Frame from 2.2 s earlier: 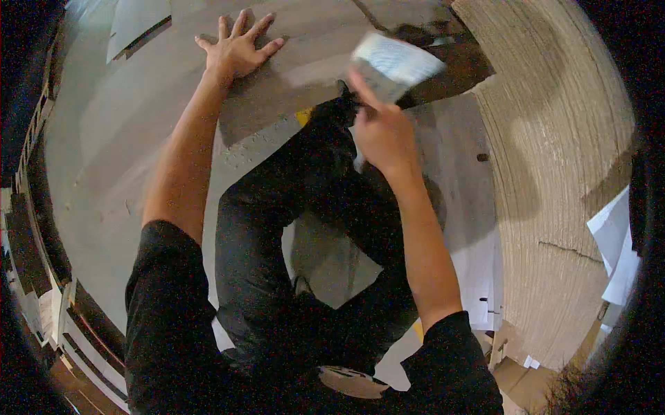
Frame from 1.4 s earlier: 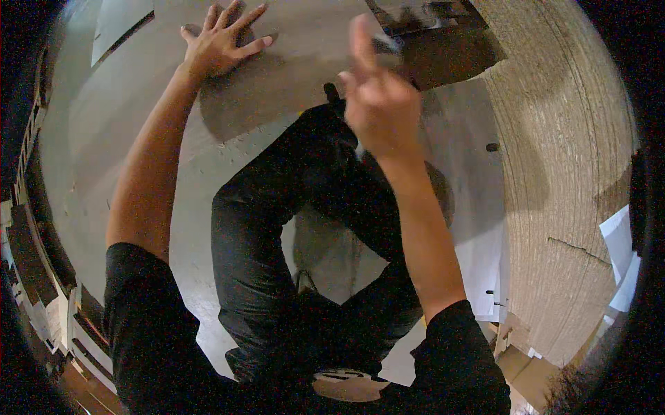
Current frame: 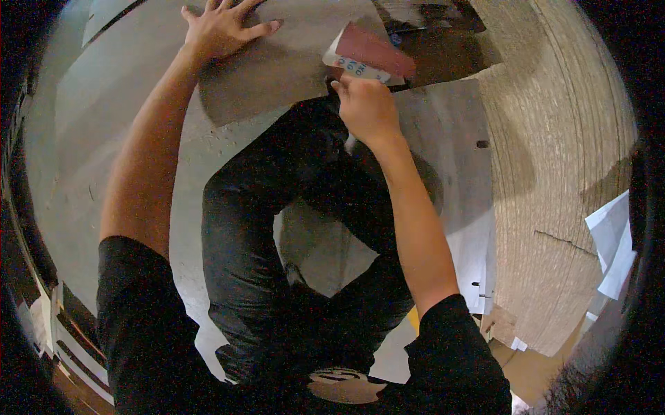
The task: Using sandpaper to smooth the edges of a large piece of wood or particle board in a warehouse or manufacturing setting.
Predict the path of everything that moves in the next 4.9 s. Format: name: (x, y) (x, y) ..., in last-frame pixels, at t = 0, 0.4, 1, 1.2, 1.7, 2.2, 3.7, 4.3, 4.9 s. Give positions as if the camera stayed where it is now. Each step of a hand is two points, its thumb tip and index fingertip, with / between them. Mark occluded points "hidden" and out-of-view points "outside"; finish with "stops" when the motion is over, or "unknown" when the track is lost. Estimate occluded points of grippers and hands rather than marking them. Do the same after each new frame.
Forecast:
red sandpaper sheet with printed white backing: (369, 54) (398, 31) (343, 68) (343, 69) (324, 71) (322, 71) (364, 51) (405, 201) (361, 48)
thin gray notched wood panel: (239, 50) hidden hidden hidden (243, 51) hidden hidden (248, 62) (241, 62)
right hand: (336, 85)/(336, 78) (366, 57)/(378, 70) (313, 108)/(324, 104) (315, 113)/(326, 112) (319, 125)/(324, 119) (340, 120)/(343, 119) (343, 92)/(332, 115) (386, 199)/(364, 210) (344, 110)/(356, 93)

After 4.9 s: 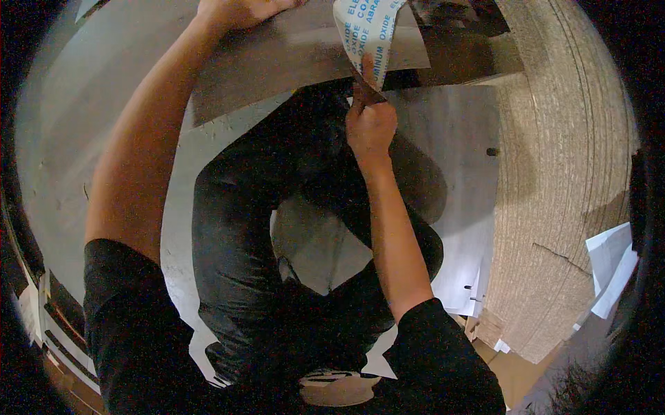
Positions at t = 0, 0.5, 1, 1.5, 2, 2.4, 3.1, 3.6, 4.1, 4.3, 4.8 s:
red sandpaper sheet with printed white backing: (369, 36) (359, 47) (338, 149) (324, 61) (332, 29) (336, 32) (386, 218) (335, 52) (368, 142) (363, 175) (371, 64)
thin gray notched wood panel: (239, 41) (246, 28) (241, 29) (236, 31) (232, 33) (238, 25) (253, 15) (244, 25) (260, 29) (257, 30) (248, 31)
left hand: outside (321, 6)/outside unknown
right hand: (345, 99)/(359, 82) (348, 119)/(359, 82) (329, 205)/(329, 198) (352, 123)/(362, 80) (329, 108)/(347, 73) (329, 115)/(344, 83) (347, 242)/(346, 238) (336, 139)/(344, 118) (361, 145)/(362, 141) (342, 189)/(337, 188) (354, 126)/(362, 100)

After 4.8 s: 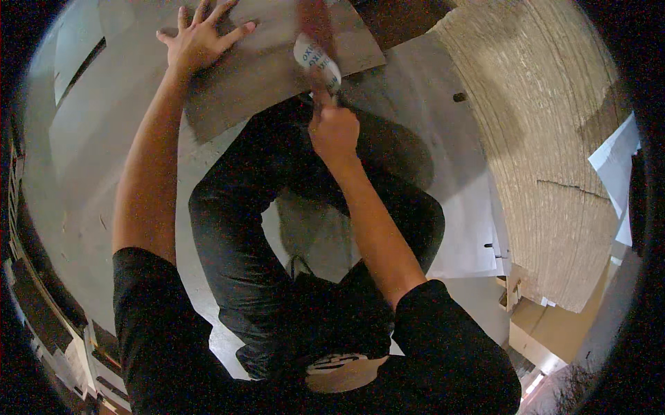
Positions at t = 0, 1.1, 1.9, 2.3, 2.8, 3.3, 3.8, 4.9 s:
red sandpaper sheet with printed white backing: (317, 50) (405, 172) (419, 151) (401, 169) (418, 184) (204, 104) (294, 164) (178, 153)
thin gray notched wood panel: (203, 60) (123, 206) (123, 206) (123, 206) (123, 206) (143, 147) hidden hidden
left hand: (249, 30)/outside (319, 364)/(367, 323) outside (222, 373)/(223, 350) (116, 273)/(115, 267) (105, 154)/(79, 139) unknown
right hand: (321, 111)/(320, 85) (391, 199)/(388, 215) (410, 191)/(412, 176) (397, 214)/(407, 215) (403, 219)/(401, 226) (223, 153)/(200, 137) (317, 200)/(301, 187) (234, 180)/(232, 167)

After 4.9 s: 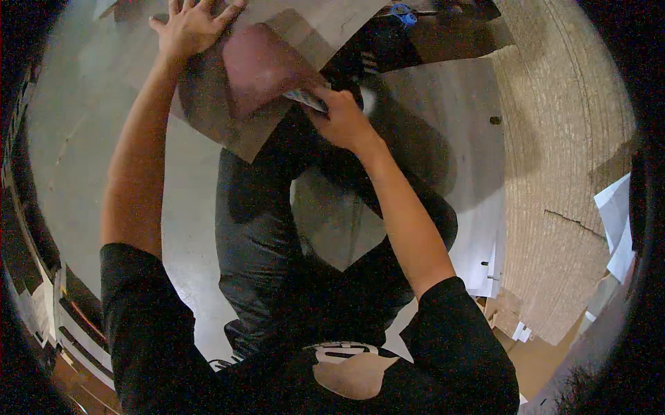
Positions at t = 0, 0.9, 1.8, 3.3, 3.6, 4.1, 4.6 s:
red sandpaper sheet with printed white backing: (265, 68) (281, 65) (301, 110) (310, 104) (288, 106) (384, 65) (284, 85)
thin gray notched wood panel: hidden (248, 35) (262, 35) hidden hidden (254, 42) (245, 33)
right hand: (310, 110)/(310, 100) (326, 101)/(318, 84) (340, 109)/(327, 95) (319, 115)/(319, 110) (293, 120)/(294, 111) (350, 132)/(349, 127) (303, 107)/(301, 103)

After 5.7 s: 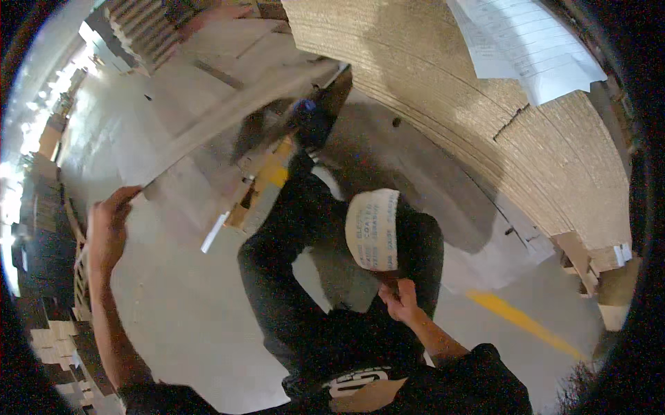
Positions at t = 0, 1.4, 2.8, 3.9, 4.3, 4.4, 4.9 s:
red sandpaper sheet with printed white backing: (374, 231) (483, 170) hidden (558, 289) (534, 298) (526, 301) (545, 286)
thin gray notched wood panel: (223, 119) (297, 222) (285, 211) (395, 208) (395, 221) stops
thin gray notched wood panel: (182, 114) (182, 114) (182, 114) (182, 114) (182, 114) (182, 114) (200, 176)
left hand: (128, 209)/(141, 187) (68, 218)/(72, 206) (115, 263)/(101, 214) (327, 152)/(305, 114) (265, 209)/(246, 184) (229, 216)/(202, 196) (214, 227)/(186, 217)
right hand: (383, 292)/(385, 287) (453, 195)/(442, 193) unknown

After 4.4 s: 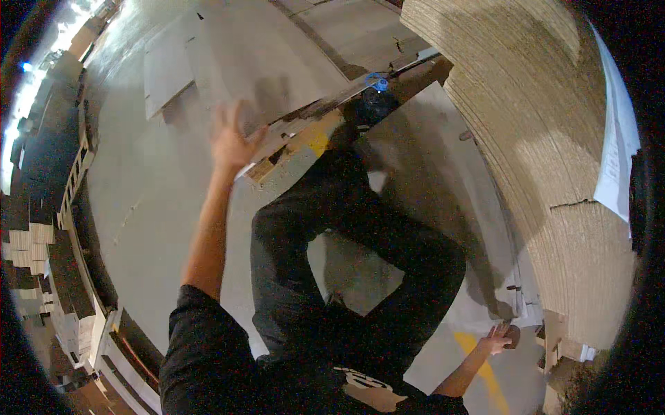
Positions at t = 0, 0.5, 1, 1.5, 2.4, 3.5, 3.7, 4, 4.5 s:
red sandpaper sheet with printed white backing: (511, 335) (537, 332) (541, 316) (553, 288) (477, 261) (533, 337) (528, 374) (527, 382) (564, 368)
thin gray notched wood panel: (258, 62) (256, 75) (248, 82) (251, 154) (332, 100) (488, 177) (491, 192) (489, 211) (499, 200)
left hand: (269, 129)/(247, 100) (246, 139)/(218, 121) (223, 163)/(217, 171) (321, 281)/(321, 272) (435, 340)/(460, 281) (353, 268)/(359, 244) (350, 270)/(356, 245) (355, 261)/(360, 238) (297, 176)/(291, 159)
right hand: (512, 337)/(513, 336) (527, 342)/(523, 325) (524, 326)/(523, 309) (512, 305)/(515, 296) (467, 243)/(485, 222) (536, 327)/(541, 322) (531, 363)/(536, 358) (530, 371)/(539, 376) (551, 347)/(567, 346)

